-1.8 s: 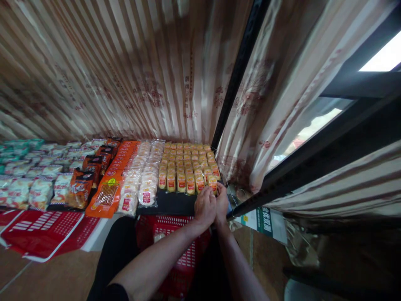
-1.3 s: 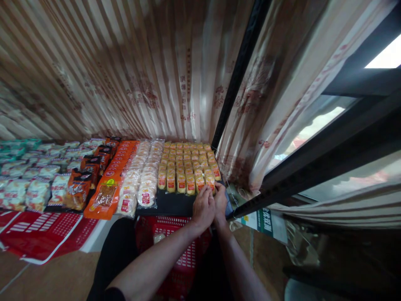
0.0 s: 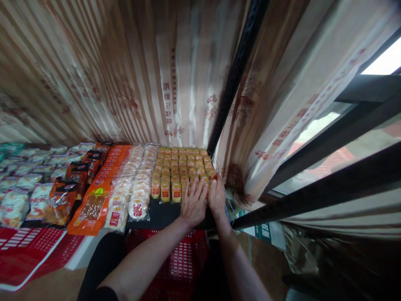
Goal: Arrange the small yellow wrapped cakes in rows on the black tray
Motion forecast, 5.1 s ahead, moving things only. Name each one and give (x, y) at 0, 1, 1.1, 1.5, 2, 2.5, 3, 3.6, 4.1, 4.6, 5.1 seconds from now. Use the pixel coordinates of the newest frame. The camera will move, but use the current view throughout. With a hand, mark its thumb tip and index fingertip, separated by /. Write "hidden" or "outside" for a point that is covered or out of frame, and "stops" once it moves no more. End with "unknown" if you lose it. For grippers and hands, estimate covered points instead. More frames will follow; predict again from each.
left hand: (206, 200)/(208, 185) (195, 181)/(195, 168) (190, 173)/(190, 162) (182, 167)/(181, 159) (181, 168)/(181, 160) (181, 169)/(181, 161) (180, 168)/(179, 159) (176, 162)/(173, 155) stops
right hand: (215, 181)/(215, 173) (200, 165)/(200, 157) (195, 163)/(196, 155) (184, 163)/(185, 156) (183, 164)/(184, 158) (183, 165)/(184, 159) (182, 163)/(184, 157) stops

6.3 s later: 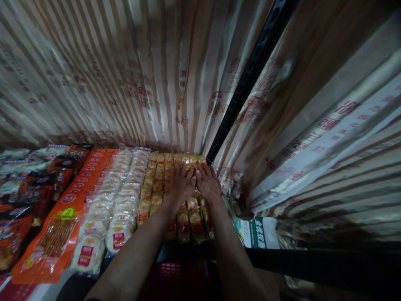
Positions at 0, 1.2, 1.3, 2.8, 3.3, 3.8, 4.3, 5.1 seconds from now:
left hand: (195, 177)/(193, 168) (191, 175)/(188, 165) (186, 174)/(184, 163) (167, 172)/(161, 164) (168, 172)/(164, 163) (175, 182)/(173, 172) (175, 183)/(173, 172) (179, 182)/(176, 170)
right hand: (197, 173)/(197, 164) (196, 170)/(197, 162) (193, 169)/(195, 161) (169, 172)/(171, 164) (171, 171)/(173, 163) (177, 180)/(178, 171) (177, 181)/(178, 171) (182, 180)/(185, 169)

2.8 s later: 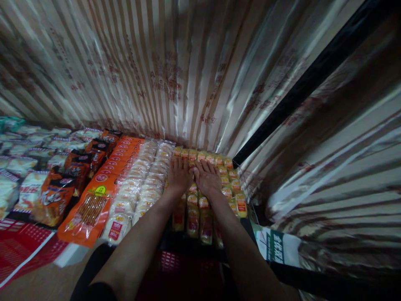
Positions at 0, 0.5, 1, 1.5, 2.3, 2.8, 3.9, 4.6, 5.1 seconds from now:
left hand: (192, 168)/(186, 159) (194, 169)/(188, 159) (200, 180)/(198, 169) (200, 181)/(197, 169) (204, 180)/(201, 168) (206, 175)/(203, 164) (207, 164)/(204, 156) (195, 158)/(190, 152) (206, 171)/(204, 159)
right hand: (195, 169)/(196, 161) (198, 168)/(199, 160) (202, 178)/(203, 169) (202, 179)/(203, 170) (207, 178)/(210, 168) (210, 174)/(212, 164) (210, 162)/(212, 156) (209, 162)/(211, 157) (219, 169)/(221, 161)

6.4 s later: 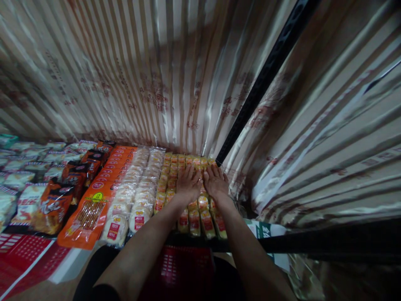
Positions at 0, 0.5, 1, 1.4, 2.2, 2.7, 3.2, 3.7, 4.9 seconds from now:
left hand: (201, 181)/(200, 172) (202, 184)/(200, 175) (190, 185)/(188, 175) (181, 185)/(176, 175) (181, 183)/(178, 173) (215, 233)/(213, 213) (219, 232)/(219, 214) (217, 231)/(219, 213) (218, 228)/(220, 212)
right hand: (206, 174)/(208, 167) (205, 175)/(208, 168) (193, 183)/(193, 173) unknown

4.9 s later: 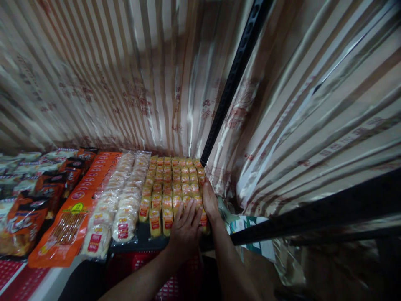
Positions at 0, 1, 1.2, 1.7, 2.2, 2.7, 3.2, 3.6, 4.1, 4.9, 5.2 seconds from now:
left hand: (201, 225)/(203, 209) (202, 224)/(203, 208) (202, 224)/(203, 209) (202, 224)/(203, 208) (203, 226)/(203, 209) (203, 225)/(203, 208) (203, 226)/(203, 208) (203, 225)/(202, 208) (202, 225)/(202, 208) (201, 226)/(203, 209) (186, 229)/(188, 212)
right hand: (208, 182)/(204, 176) (204, 176)/(202, 171) (204, 176)/(201, 170) (202, 167)/(203, 165) (204, 165)/(200, 162) (204, 165)/(201, 162) (203, 165)/(197, 166) (206, 164)/(204, 162) (209, 179)/(207, 176) (209, 189)/(208, 181) (209, 202)/(208, 192)

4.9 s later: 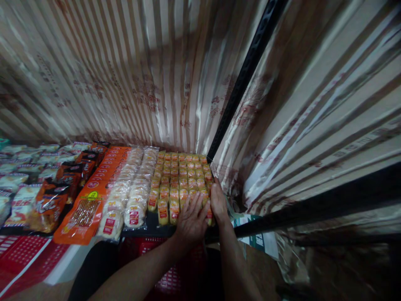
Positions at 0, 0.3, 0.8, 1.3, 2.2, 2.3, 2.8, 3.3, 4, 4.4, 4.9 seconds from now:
left hand: (207, 218)/(209, 203) (192, 220)/(195, 204) (180, 218)/(179, 201) (179, 219)/(178, 203) (163, 237)/(165, 219) (162, 236)/(163, 218) (159, 232)/(162, 215) (158, 231)/(160, 214) (154, 228)/(160, 209) (154, 227)/(161, 210) (160, 229)/(165, 215)
right hand: (215, 184)/(214, 177) (215, 196)/(214, 188) (212, 200)/(213, 190) (214, 200)/(216, 190) (167, 243)/(169, 222) (166, 243)/(168, 222) (158, 239)/(160, 219) (156, 237)/(159, 217) (151, 238)/(154, 217) (150, 238)/(153, 217) (176, 229)/(182, 212)

